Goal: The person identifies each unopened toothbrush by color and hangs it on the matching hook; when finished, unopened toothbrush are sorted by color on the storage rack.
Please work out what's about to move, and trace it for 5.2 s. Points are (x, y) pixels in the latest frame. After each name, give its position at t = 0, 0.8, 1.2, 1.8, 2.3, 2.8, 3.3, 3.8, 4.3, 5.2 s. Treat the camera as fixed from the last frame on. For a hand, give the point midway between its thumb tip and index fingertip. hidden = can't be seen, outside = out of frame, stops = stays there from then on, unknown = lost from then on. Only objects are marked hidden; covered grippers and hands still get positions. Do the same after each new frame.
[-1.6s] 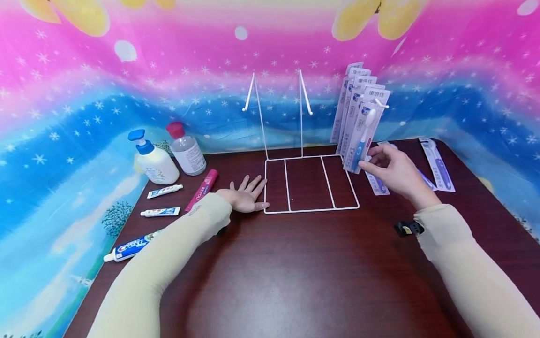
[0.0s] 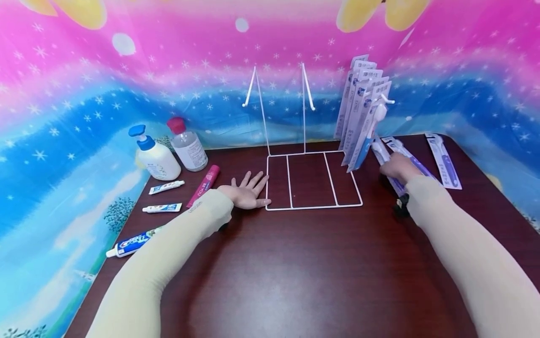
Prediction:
packaged purple toothbrush: (386, 164) (413, 158) (342, 163) (318, 148) (309, 136) (305, 114) (303, 112) stops
right hand: (382, 167) (397, 165) (334, 172) (313, 158) (303, 140) (298, 117) (297, 119) (313, 124) (410, 144) (415, 157)

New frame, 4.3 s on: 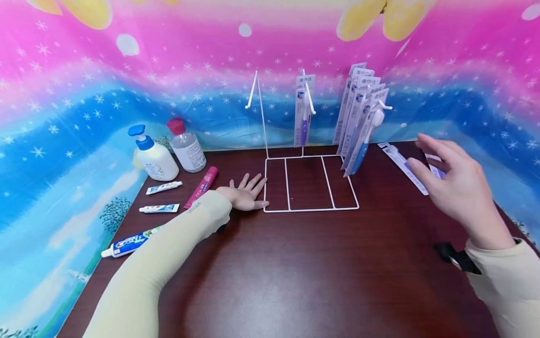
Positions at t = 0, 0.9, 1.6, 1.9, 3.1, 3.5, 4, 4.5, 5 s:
packaged purple toothbrush: (404, 167) (404, 167) (402, 167) (404, 164) (332, 163) (320, 146) (316, 147) (308, 128) (307, 126)
right hand: (406, 148) (410, 162) (399, 170) (399, 167) (325, 170) (312, 152) (308, 147) (301, 129) (299, 128)

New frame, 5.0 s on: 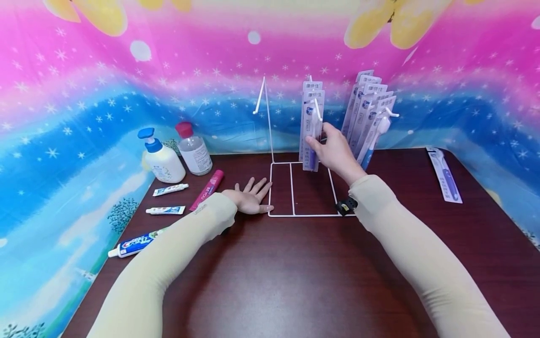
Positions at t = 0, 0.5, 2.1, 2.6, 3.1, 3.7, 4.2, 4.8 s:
packaged purple toothbrush: (444, 175) (444, 175) hidden hidden (469, 175) (374, 188) (336, 163) (331, 155)
right hand: (305, 132) (337, 117) unknown

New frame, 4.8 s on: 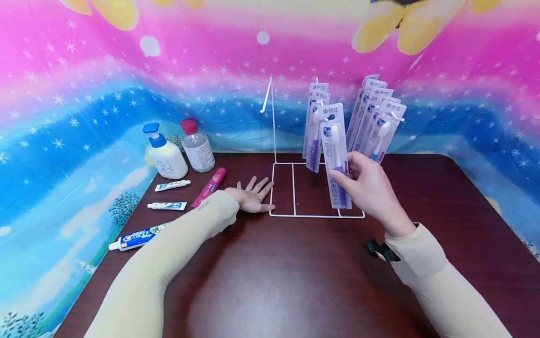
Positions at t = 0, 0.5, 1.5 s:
packaged purple toothbrush: (336, 156) (326, 151) (318, 143)
right hand: (328, 169) (318, 160) (310, 155)

